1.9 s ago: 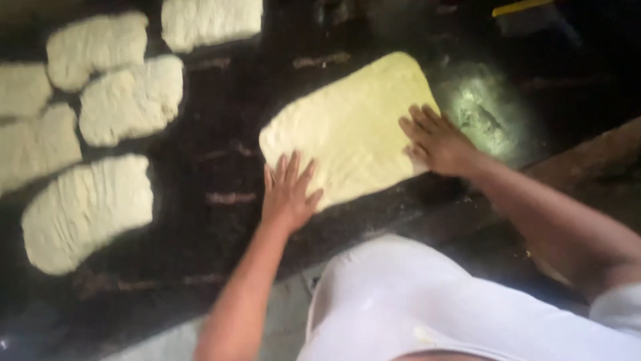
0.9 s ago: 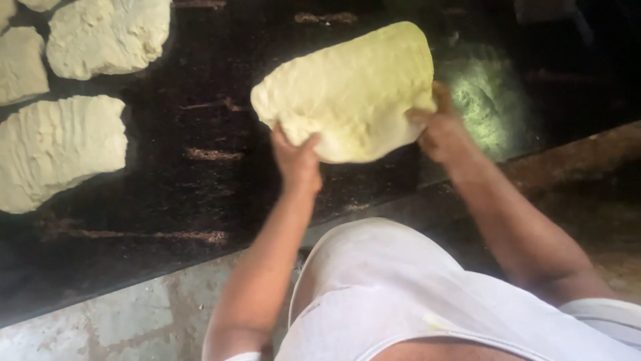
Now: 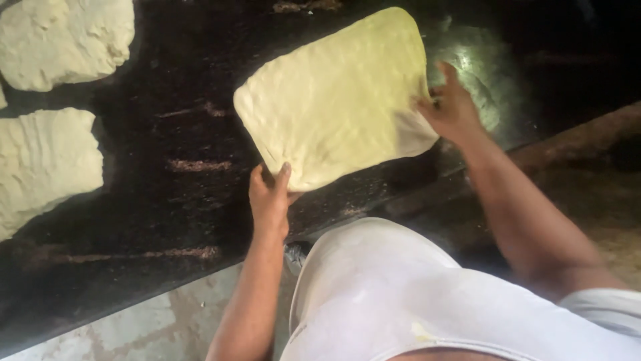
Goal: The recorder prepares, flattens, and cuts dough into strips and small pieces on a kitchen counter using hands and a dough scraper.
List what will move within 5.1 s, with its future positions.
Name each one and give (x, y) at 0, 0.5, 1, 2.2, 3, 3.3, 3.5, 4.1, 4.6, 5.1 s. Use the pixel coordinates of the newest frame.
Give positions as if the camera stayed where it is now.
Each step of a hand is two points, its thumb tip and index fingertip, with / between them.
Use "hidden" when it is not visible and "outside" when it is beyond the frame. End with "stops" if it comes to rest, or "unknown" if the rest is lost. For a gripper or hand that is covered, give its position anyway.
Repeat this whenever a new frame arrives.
flattened rectangular dough sheet: (335, 98) (334, 97) (324, 100) (329, 105) (342, 109) (341, 106) (343, 117) (344, 112) (339, 105) (338, 100)
left hand: (288, 168)/(268, 159) (287, 170)/(278, 159) (284, 170)/(276, 159) (269, 205)/(256, 189) (268, 208)/(254, 192) (275, 204)/(264, 187) (270, 187)/(259, 169) (286, 99)/(269, 68) (305, 55)/(298, 32) (308, 114)/(303, 80)
right hand: (416, 105)/(443, 61) (428, 92)/(441, 52) (373, 101)/(369, 64) (274, 152)/(274, 142) (268, 82)/(262, 55) (308, 74)/(306, 36) (323, 83)/(323, 42) (348, 48)/(350, 11) (324, 68)/(316, 24) (326, 103)/(318, 66)

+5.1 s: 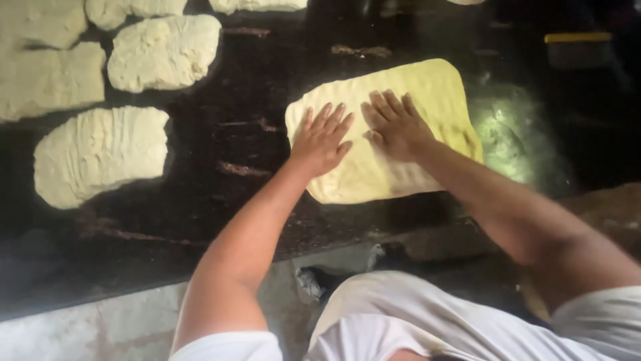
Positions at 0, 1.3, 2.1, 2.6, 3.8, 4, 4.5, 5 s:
flattened rectangular dough sheet: (383, 132) (358, 142) (384, 132) (375, 137) (385, 136) (390, 130) (385, 122) (383, 120)
left hand: (354, 142)/(353, 111) (311, 226)/(312, 198) (331, 225)/(321, 197) (336, 136)/(322, 102) (424, 156)/(416, 123) (434, 175)/(431, 141) (439, 197)/(442, 152) (439, 198)/(443, 156)
right hand: (370, 134)/(367, 101) (327, 246)/(324, 212) (296, 147)/(293, 116) (357, 81)/(366, 63) (444, 139)/(442, 111) (452, 139)/(444, 111) (482, 145)/(493, 147) (468, 145)/(483, 130)

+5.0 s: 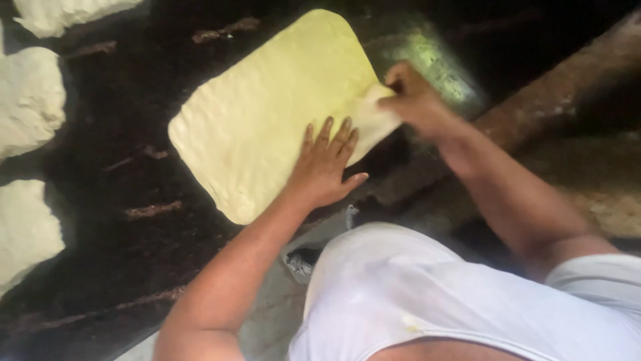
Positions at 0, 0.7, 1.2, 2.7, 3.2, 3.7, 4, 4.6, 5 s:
flattened rectangular dough sheet: (280, 115) (292, 121) (303, 121) (317, 127) (324, 130) (312, 125) (304, 121) (279, 108) (263, 118)
left hand: (367, 177)/(356, 131) (390, 154)/(396, 115) (388, 99)/(380, 64) (260, 84)/(234, 77) (230, 104)/(207, 89) (266, 71)/(235, 45) (282, 80)/(260, 61) (330, 147)/(315, 113) (346, 176)/(333, 130)
right hand: (381, 105)/(389, 83) (437, 85)/(442, 71) (444, 89)/(450, 68) (469, 88)/(472, 71) (472, 88)/(473, 72) (296, 56)/outside (301, 53)/(290, 21) (343, 112)/(329, 76) (346, 125)/(327, 98)

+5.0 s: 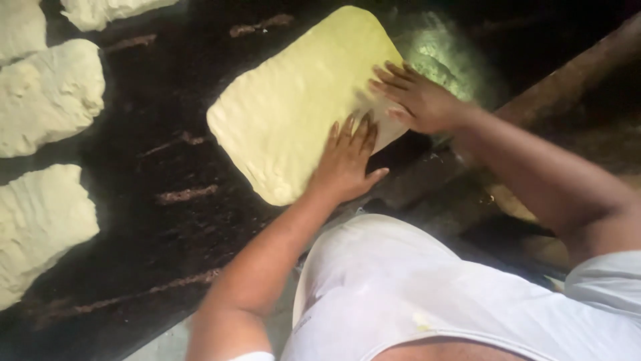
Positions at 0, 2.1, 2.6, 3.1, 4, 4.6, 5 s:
flattened rectangular dough sheet: (311, 105) (374, 112) (374, 112) (374, 112) (313, 156) (322, 134) (342, 116)
left hand: (386, 171)/(374, 123) (289, 221)/(249, 209) (320, 211)/(280, 201) (300, 212)/(261, 203) (271, 241)/(239, 222) (272, 238)/(245, 217) (274, 229)/(247, 211)

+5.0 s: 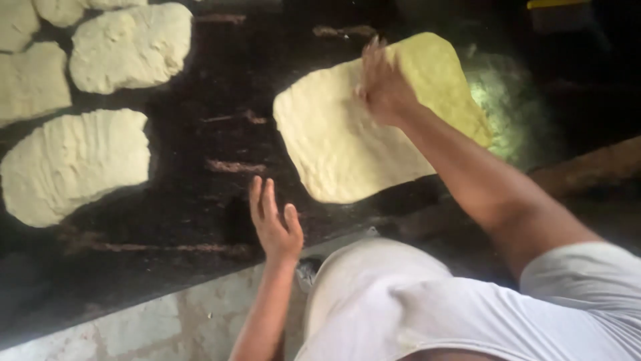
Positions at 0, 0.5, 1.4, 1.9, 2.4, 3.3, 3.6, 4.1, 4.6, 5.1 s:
flattened rectangular dough sheet: (381, 118) (380, 122) (363, 118) stops
yellow-handled metal dough scraper: (561, 14) (561, 14) (561, 14) (520, 43) (359, 156) (275, 62) (301, 90) (309, 131) (317, 176) (294, 92)
left hand: (290, 203)/(269, 180) (285, 203)/(263, 182) (280, 209)/(259, 189) (287, 206)/(259, 185) (303, 231)/(295, 191) (226, 238)/(201, 217) (221, 238)/(201, 221) (221, 241)/(202, 223) (215, 245)/(196, 228) (218, 244)/(194, 226)
right hand: (356, 82)/(368, 48) (425, 66)/(441, 22) (493, 65)/(500, 34) unknown

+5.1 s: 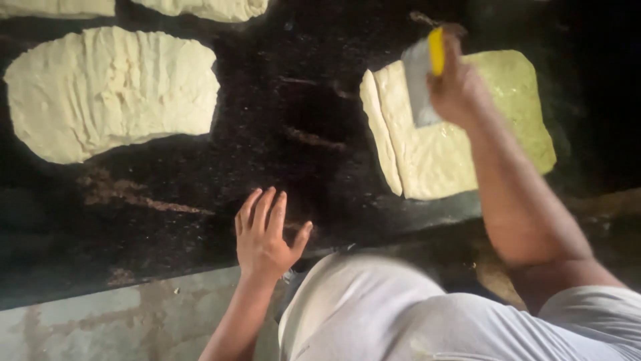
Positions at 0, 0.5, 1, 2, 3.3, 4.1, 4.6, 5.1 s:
yellow-handled metal dough scraper: (425, 77) (409, 102) (416, 127) (435, 157) (409, 70) (439, 139) (456, 109) (429, 70)
left hand: (306, 220)/(282, 192) (304, 213)/(282, 188) (302, 210)/(287, 187) (294, 212)/(279, 192) (287, 210)/(272, 191) stops
right hand: (432, 77)/(454, 33) (413, 101)/(425, 59) (420, 121)/(435, 89) (445, 164)/(461, 120) (423, 71)/(423, 67) (440, 133)/(446, 104) (468, 106)/(488, 68) (439, 68)/(441, 59)

